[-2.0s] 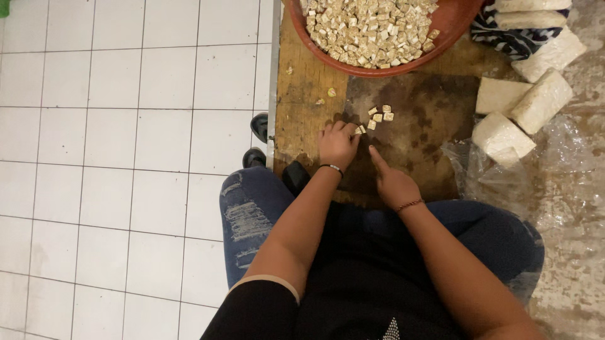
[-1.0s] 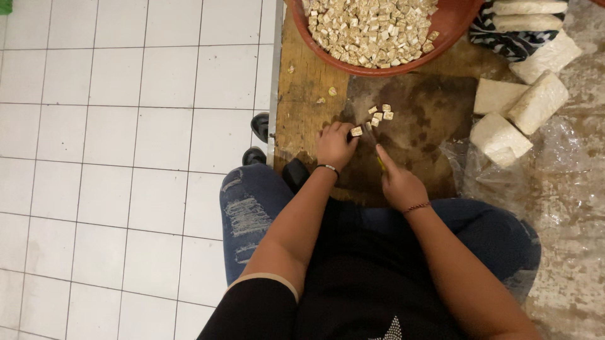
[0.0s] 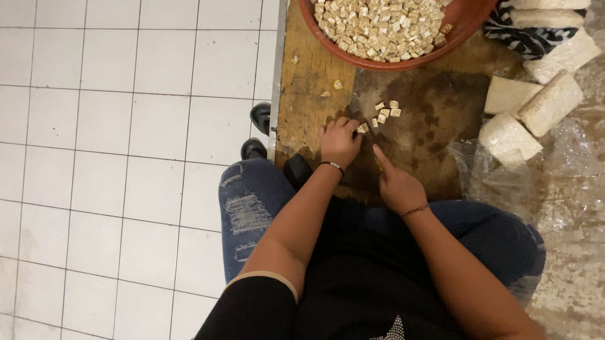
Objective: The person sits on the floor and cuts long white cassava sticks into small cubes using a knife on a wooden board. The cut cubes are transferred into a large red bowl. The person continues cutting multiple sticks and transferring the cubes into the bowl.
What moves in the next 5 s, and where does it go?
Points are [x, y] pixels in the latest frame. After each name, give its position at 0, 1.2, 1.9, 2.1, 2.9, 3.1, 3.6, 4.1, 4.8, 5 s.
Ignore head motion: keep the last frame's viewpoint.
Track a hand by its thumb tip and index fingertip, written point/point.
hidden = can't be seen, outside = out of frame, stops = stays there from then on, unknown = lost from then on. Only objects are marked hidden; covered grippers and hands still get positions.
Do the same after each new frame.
knife with yellow handle: [373, 143] [372, 143] [374, 142] [373, 143] [376, 144] [381, 144] [386, 135] [397, 125] [408, 117] [406, 116]
short white cassava stick piece: [361, 128] [360, 130] [360, 127] [360, 129] [354, 126] [354, 125] [352, 126] [347, 118] [356, 59] hidden
left hand: [359, 135]/[357, 127] [360, 136]/[357, 127] [359, 135]/[355, 126] [359, 135]/[355, 127] [355, 132]/[352, 123] [354, 130]/[353, 122] [359, 134]/[357, 112] [350, 121]/[347, 115] [357, 67]/[355, 62] [373, 134]/[361, 115]
right hand: [382, 176]/[375, 146] [382, 177]/[374, 146] [386, 177]/[376, 148] [384, 177]/[375, 150] [391, 180]/[382, 146] [392, 171]/[383, 138] [399, 164]/[388, 131] [404, 157]/[403, 121] [407, 149]/[417, 114] [405, 147]/[415, 111]

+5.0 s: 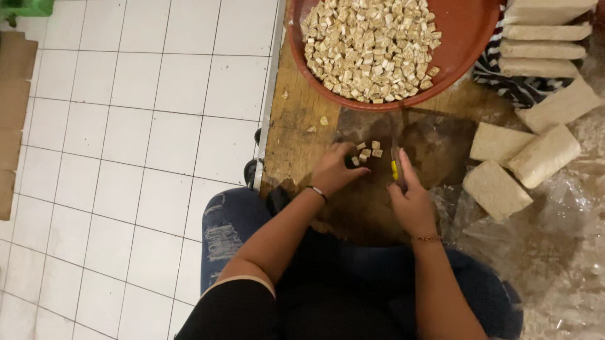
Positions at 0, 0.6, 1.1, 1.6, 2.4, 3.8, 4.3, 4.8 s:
knife with yellow handle: [394, 154] [392, 153] [398, 153] [402, 149] [395, 152] [463, 160] [455, 153] [473, 163]
white rectangular block: [496, 190] [496, 190] [496, 190] [496, 190] [496, 190] [496, 190] [493, 209] [510, 212]
small bunch of cut cubes: [362, 154] [362, 154] [362, 154] [363, 155] [349, 44] hidden hidden hidden
left hand: [364, 167]/[352, 148] [344, 94]/[344, 86] [362, 92]/[359, 75] [367, 153]/[367, 149] [345, 54]/[356, 30] [466, 165]/[457, 154] [454, 175]/[456, 158] [454, 175]/[463, 157]
right hand: [392, 185]/[404, 149] [388, 185]/[401, 149] [391, 182]/[408, 146] [394, 180]/[411, 144] [387, 181]/[405, 147] [419, 183]/[464, 165] [417, 180]/[450, 159] [426, 184]/[461, 165]

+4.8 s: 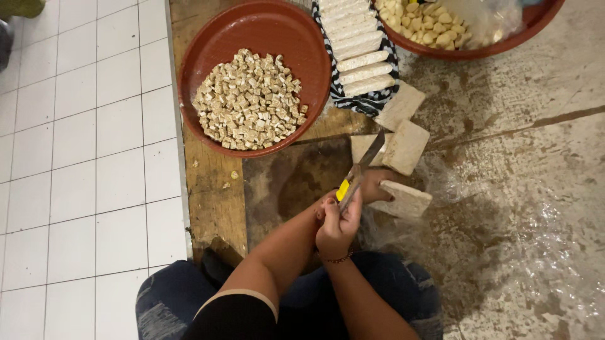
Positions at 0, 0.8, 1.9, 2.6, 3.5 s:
knife with yellow handle: [359, 170] [316, 170] [278, 231] [322, 208] [289, 230]
white rectangular block: [404, 200] [243, 235] [232, 222] [234, 232] [242, 233]
left hand: [368, 184]/[368, 166] [252, 234]/[253, 221] [262, 211]/[256, 196] [258, 222]/[258, 204] [264, 225]/[262, 204]
right hand: [330, 200]/[353, 175] [318, 192]/[322, 165] [302, 254]/[286, 235] [335, 224]/[317, 203] [313, 247]/[296, 237]

